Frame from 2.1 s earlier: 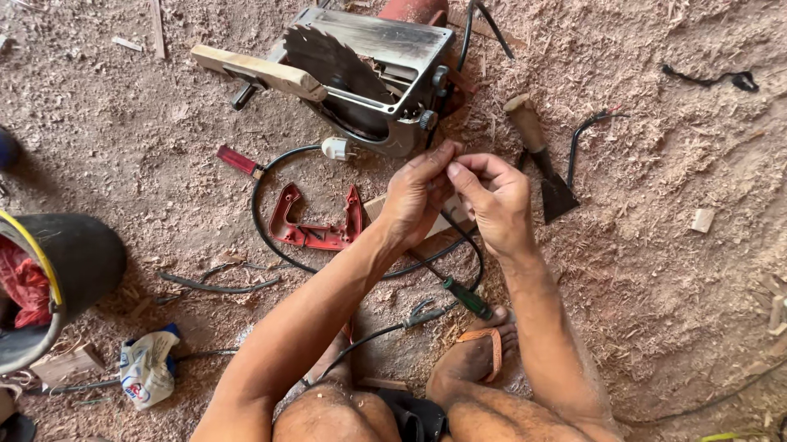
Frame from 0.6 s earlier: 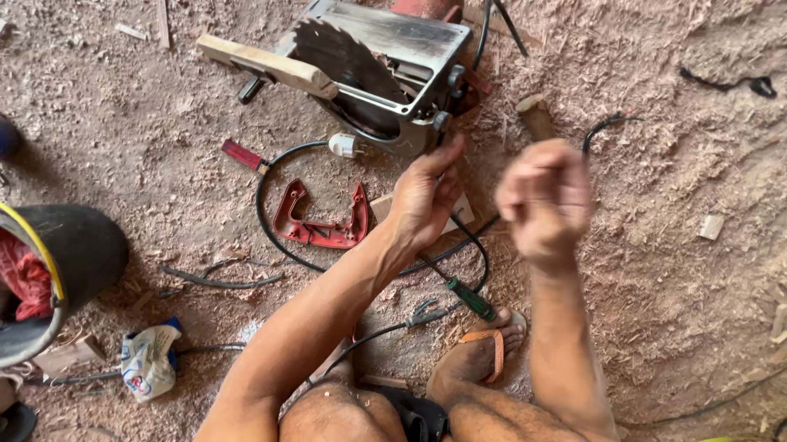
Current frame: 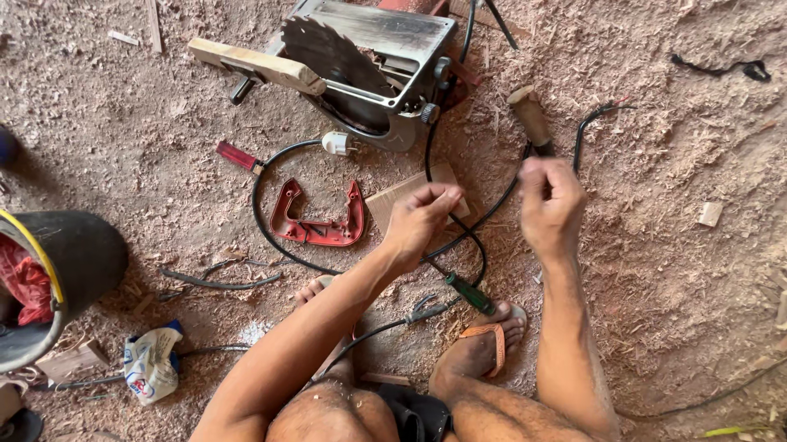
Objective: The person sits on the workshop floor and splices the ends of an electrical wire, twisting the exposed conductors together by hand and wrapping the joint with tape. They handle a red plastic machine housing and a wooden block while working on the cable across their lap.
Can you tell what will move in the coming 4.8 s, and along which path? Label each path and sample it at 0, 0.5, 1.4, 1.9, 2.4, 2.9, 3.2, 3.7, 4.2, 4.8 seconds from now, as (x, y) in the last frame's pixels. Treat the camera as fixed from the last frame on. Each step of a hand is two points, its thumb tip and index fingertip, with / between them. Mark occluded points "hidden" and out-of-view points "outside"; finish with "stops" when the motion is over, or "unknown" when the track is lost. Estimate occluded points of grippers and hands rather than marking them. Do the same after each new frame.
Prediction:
black power cable with stripped end: (470, 233) (470, 233) (490, 267) (475, 264) (445, 247) (474, 260) (480, 260) (442, 225) (379, 302) (375, 285)
wide chisel with wooden handle: (536, 133) (536, 133) (536, 133) (536, 133) (536, 133) (536, 133) (546, 171) (497, 246) (392, 223) (373, 199)
left hand: (453, 192)/(459, 198) (373, 209)/(375, 204) (390, 314)/(410, 304) (410, 271)/(419, 262) (417, 270)/(426, 269) (393, 242)/(400, 240) (398, 233)/(396, 237) (395, 224)/(393, 225) (390, 219)/(387, 218) (390, 218)/(385, 218)
right hand: (529, 169)/(525, 166) (467, 253)/(472, 248) (414, 325)/(411, 305) (434, 281)/(436, 257) (453, 246)/(441, 246) (528, 199)/(540, 191) (520, 153)/(553, 140) (496, 204)/(495, 214) (417, 190)/(426, 204) (417, 196)/(427, 208)

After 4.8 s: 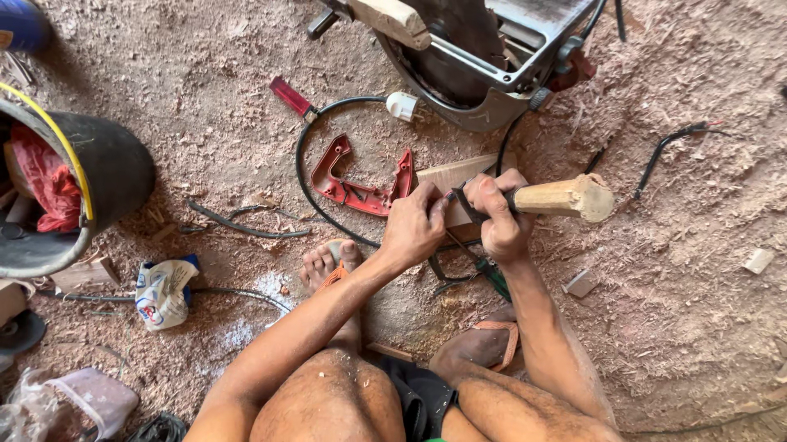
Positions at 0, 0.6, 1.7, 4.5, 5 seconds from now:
black power cable with stripped end: (443, 276) (501, 188) (528, 253) hidden (751, 323)
wide chisel with wooden handle: (519, 200) (477, 235) (636, 124) hidden (597, 109)
left hand: (442, 198)/(435, 197) (447, 204)/(435, 200) (442, 230)/(421, 233) outside/(770, 250) (777, 325)/(713, 306)
right hand: (487, 184)/(493, 199) (445, 210)/(455, 214) (632, 145)/(654, 136) unknown

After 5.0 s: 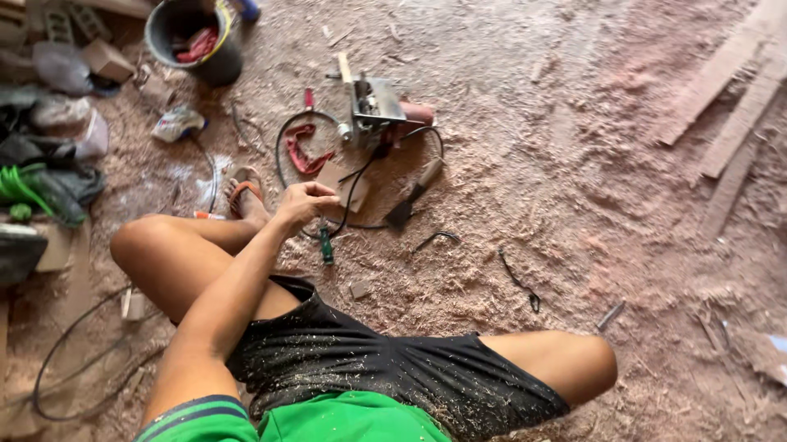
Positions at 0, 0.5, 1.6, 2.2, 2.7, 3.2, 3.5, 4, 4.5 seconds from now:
black power cable with stripped end: (348, 203) (347, 189) (342, 173) (294, 180) (325, 160) (318, 173) stops
roll of electrical tape: hidden hidden (328, 192) (321, 176) stops
left hand: (348, 194)/(343, 192) (352, 201)/(353, 199) (315, 156)/(324, 163) (306, 162)/(307, 172) (302, 164)/(303, 175) (287, 176)/(289, 179) (297, 180)/(295, 187) (282, 195)/(277, 199) (273, 193)/(266, 196)

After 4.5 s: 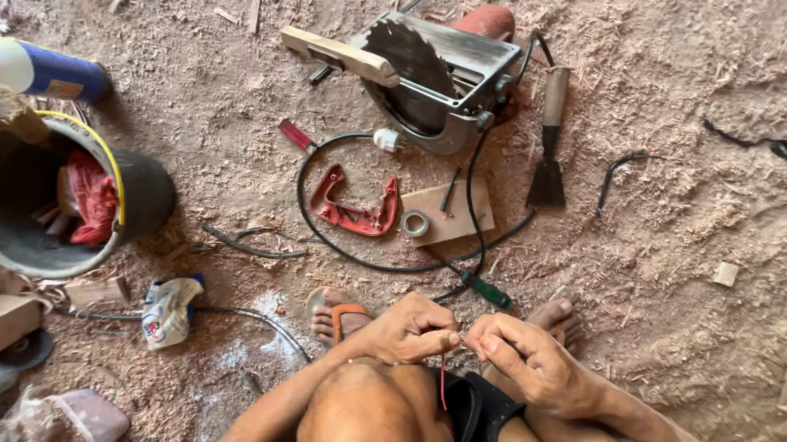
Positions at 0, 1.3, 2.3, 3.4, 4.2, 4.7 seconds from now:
black power cable with stripped end: (481, 243) (423, 288) (469, 266) (473, 275) (475, 272) (475, 265)
red lighter: (296, 135) (294, 137) (464, 210) (463, 219) (469, 220) (478, 218)
left hand: (448, 329)/(432, 335) (314, 238)/(327, 235) (429, 214)/(433, 228) (442, 217)/(447, 231) (449, 215)/(452, 232) (450, 215)/(451, 233)
right hand: (494, 343)/(479, 348) (323, 166)/(326, 153) (472, 187)/(453, 207) (471, 202)/(455, 224) (478, 203)/(461, 227) (496, 196)/(467, 215)

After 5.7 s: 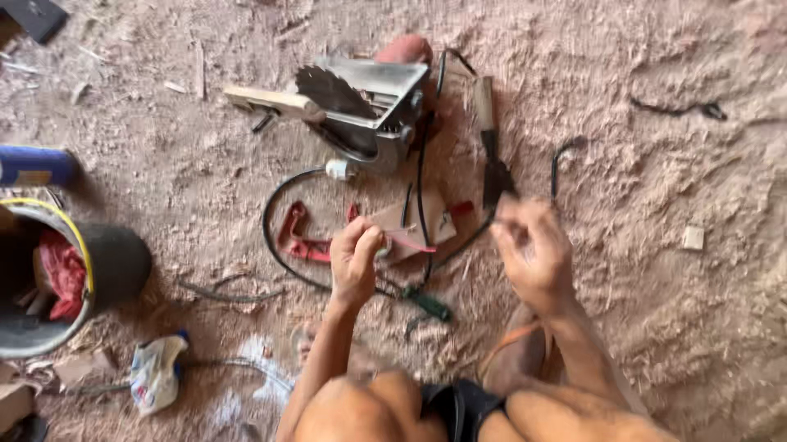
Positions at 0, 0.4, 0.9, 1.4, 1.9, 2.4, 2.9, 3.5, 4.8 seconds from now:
black power cable with stripped end: (428, 246) (426, 259) (428, 257) (429, 261) (426, 278) stops
red lighter: (460, 209) (460, 209) (450, 214) (443, 235) (433, 240) stops
left hand: (375, 227)/(377, 240) (391, 232)/(399, 244) (390, 221)/(395, 222) stops
right hand: (492, 226)/(504, 211) (449, 243)/(452, 232) (467, 215)/(458, 202) (451, 216)/(438, 242) (439, 216)/(425, 240) (442, 216)/(430, 242) (441, 219)/(425, 241) stops

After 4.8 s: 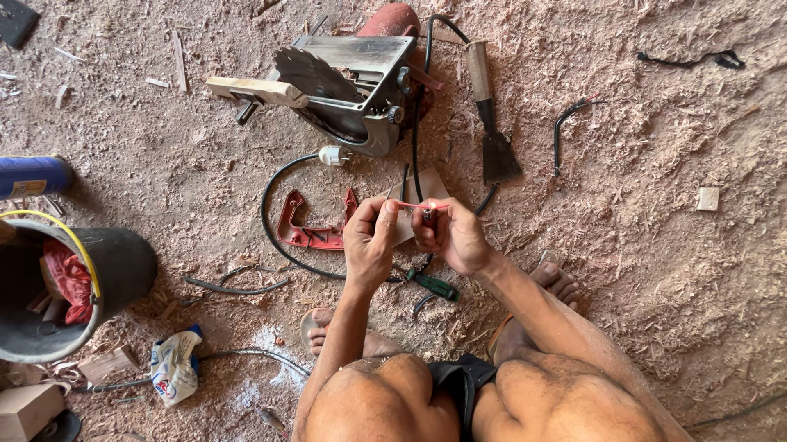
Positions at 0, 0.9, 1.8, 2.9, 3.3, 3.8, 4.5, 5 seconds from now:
black power cable with stripped end: (428, 258) (429, 241) (416, 245) (402, 225) (395, 220) stops
red lighter: (432, 221) (463, 179) stops
left hand: (390, 205)/(397, 205) (385, 204)/(393, 209) (383, 211)/(391, 215) (383, 237)/(392, 243) (372, 243)/(383, 254) (368, 250)/(382, 263) (369, 248)/(383, 256) (391, 248)/(400, 239)
right hand: (438, 200)/(421, 223) (446, 196)/(433, 196) (497, 207)/(496, 193) (430, 206)/(436, 213) (407, 255)/(393, 230) (395, 247)/(385, 226) (388, 256)/(381, 240) (424, 222)/(403, 206)

